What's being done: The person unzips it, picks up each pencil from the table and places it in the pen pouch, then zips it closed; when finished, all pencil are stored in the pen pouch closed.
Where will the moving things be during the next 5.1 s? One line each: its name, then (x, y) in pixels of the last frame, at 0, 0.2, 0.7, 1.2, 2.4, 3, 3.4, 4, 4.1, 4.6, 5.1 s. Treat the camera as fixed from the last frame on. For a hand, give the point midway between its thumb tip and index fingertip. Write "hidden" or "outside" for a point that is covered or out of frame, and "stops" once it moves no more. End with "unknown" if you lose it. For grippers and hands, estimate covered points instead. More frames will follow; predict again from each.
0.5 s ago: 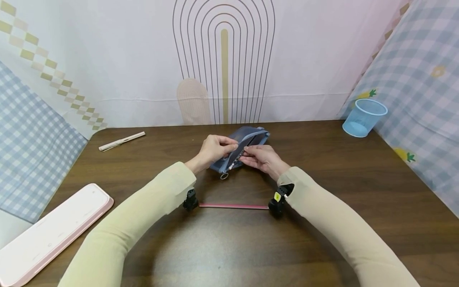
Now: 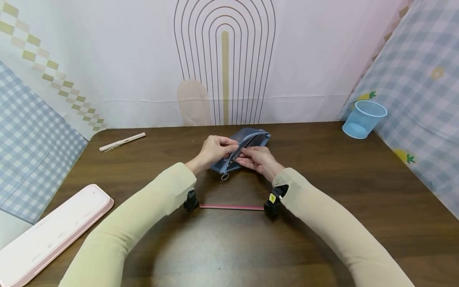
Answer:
red pencil with eraser: (234, 207) (234, 207) (234, 207) (234, 207) (237, 228) (239, 219) (255, 195) (254, 165) (252, 162) (245, 156) (241, 154)
right hand: (243, 150) (242, 152) (245, 178) (242, 202) (240, 225) (243, 220) (255, 196) (255, 161) (254, 157) (249, 150) (245, 148)

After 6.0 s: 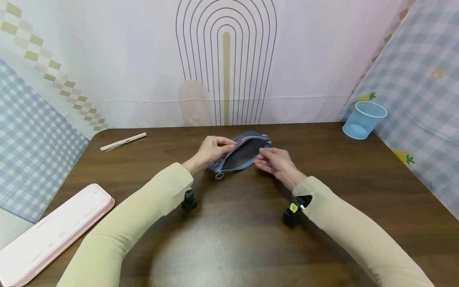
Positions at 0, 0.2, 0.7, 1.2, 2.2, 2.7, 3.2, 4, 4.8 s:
left hand: (237, 146) (236, 146) (234, 153) (217, 152) (212, 156) (219, 156) (221, 154) (220, 156) (215, 156)
right hand: (261, 150) (278, 147) (275, 151) (274, 152) (280, 154) (248, 160) (221, 174) (238, 166) (265, 161)

